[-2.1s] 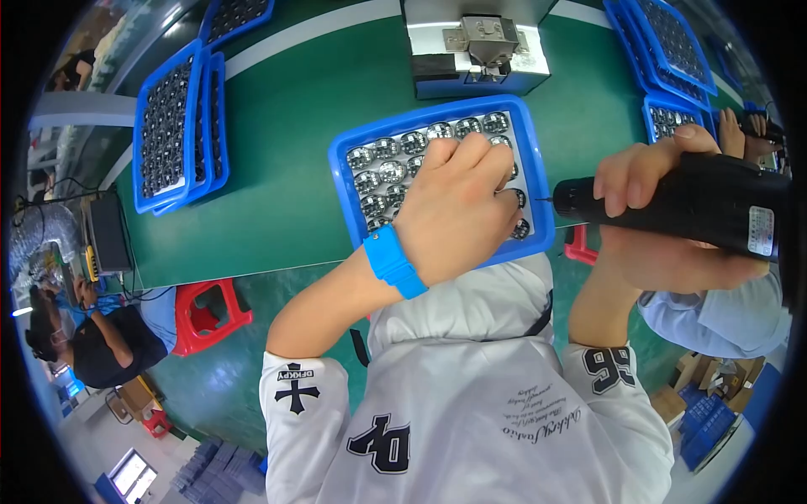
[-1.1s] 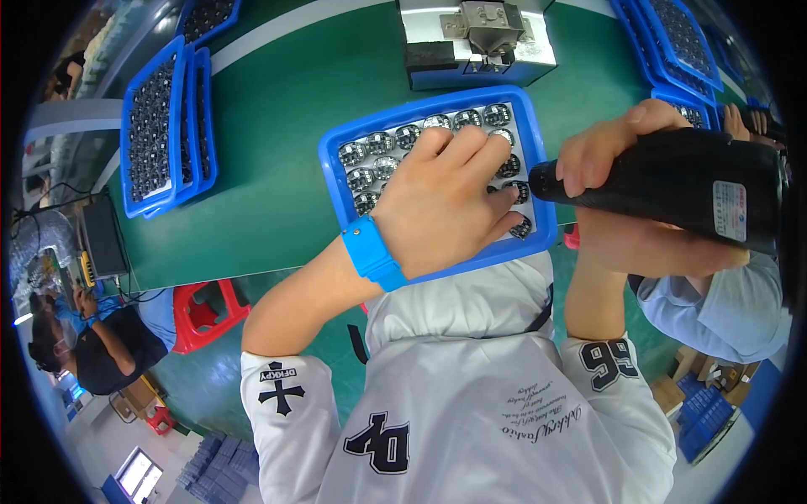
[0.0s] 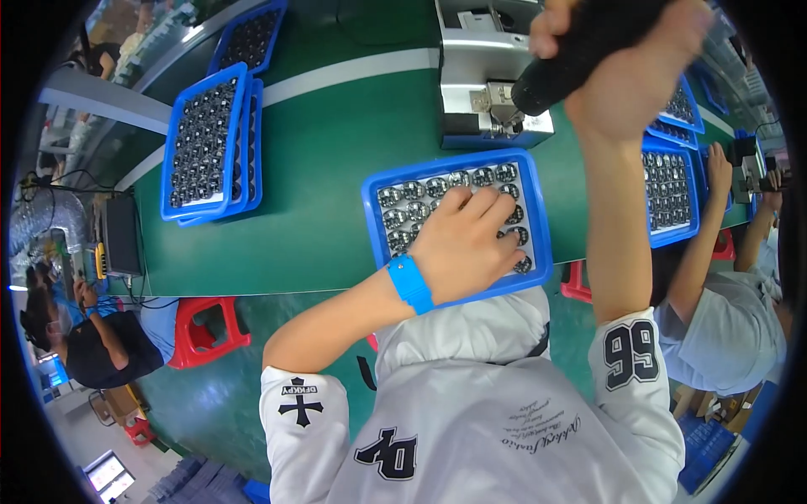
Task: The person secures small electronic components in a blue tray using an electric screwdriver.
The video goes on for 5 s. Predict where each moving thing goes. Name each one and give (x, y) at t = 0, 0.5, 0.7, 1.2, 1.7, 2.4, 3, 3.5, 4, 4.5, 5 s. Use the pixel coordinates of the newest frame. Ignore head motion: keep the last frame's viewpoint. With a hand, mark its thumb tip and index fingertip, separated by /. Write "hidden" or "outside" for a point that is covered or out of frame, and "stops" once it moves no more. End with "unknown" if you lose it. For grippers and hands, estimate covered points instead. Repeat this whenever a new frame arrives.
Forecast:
black electric screwdriver: (590, 35) (579, 40) (598, 40) (609, 48) (628, 79) (669, 111) (696, 126) (575, 17) (590, 87) (646, 233) (630, 220)
left hand: (513, 259)/(512, 239) (507, 261)/(512, 240) (493, 249)/(496, 230) (491, 241)/(497, 222) (490, 239)/(497, 223) (466, 210)/(473, 182) (485, 168)/(493, 156) (457, 29)/(458, 19) (386, 214)/(390, 192) (483, 268)/(494, 248) (477, 265)/(486, 240)

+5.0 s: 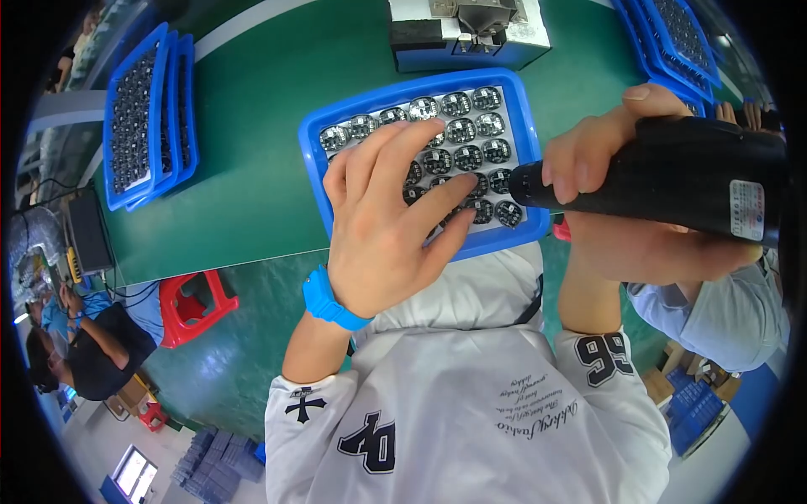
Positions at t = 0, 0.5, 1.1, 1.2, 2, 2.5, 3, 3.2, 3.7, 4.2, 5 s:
black electric screwdriver: (662, 174) (657, 205) (648, 213) (648, 206) outside (668, 46) (697, 241) (690, 236) (668, 227) (655, 209) (662, 202)
left hand: (452, 218)/(462, 186) (462, 222)/(473, 184) (490, 227)/(504, 185) (491, 226)/(503, 184) (474, 250)/(474, 194) (393, 270)/(386, 219) (504, 241)/(511, 223) (504, 229)/(507, 213) (493, 247)/(505, 210) (493, 243)/(500, 209) (501, 236)/(504, 205)
right hand: (754, 281)/(638, 66) (726, 325)/(625, 106) (720, 349)/(615, 139) (716, 344)/(603, 147) unknown

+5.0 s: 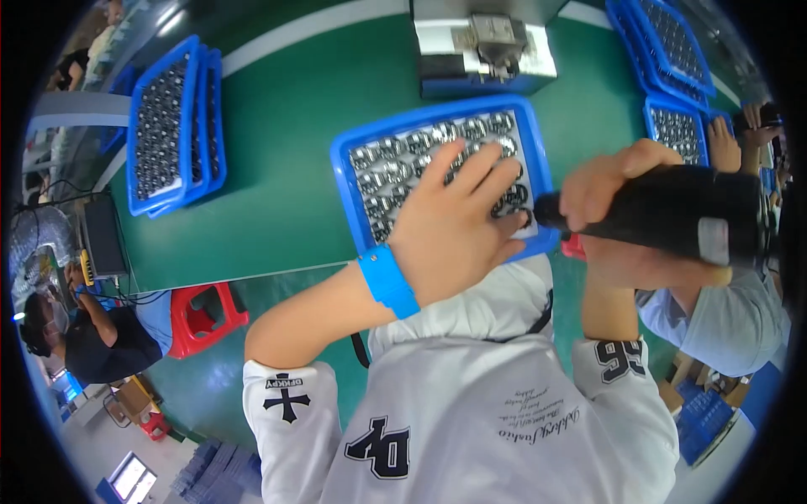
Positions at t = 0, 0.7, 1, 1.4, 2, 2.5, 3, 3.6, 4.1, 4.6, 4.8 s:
black electric screwdriver: (656, 210) outside (573, 2) (683, 197) (654, 239) (646, 256) (642, 257) (693, 229) (674, 171) (676, 164) (676, 163)
left hand: (515, 250)/(517, 221) (374, 211)/(376, 179) (334, 206)/(329, 183) (424, 235)/(425, 195) (495, 268)/(508, 220) (495, 267)/(518, 224) (499, 266)/(515, 221) (497, 270)/(521, 225) (331, 208)/(306, 168) (426, 157)/(446, 127) (497, 129)/(509, 123)

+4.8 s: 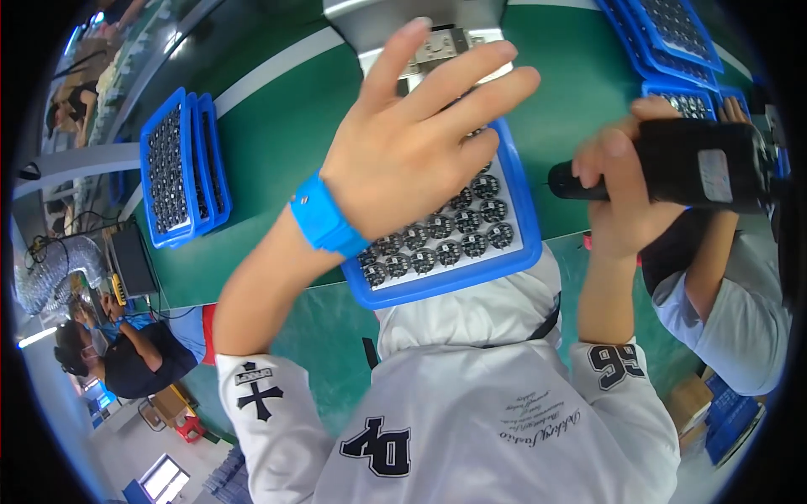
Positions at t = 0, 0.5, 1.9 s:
left hand: (459, 147)/(470, 140) (471, 137)/(470, 136) (474, 130)/(481, 117)
right hand: (609, 132)/(631, 90) (622, 131)/(644, 105) (635, 133)/(651, 107)

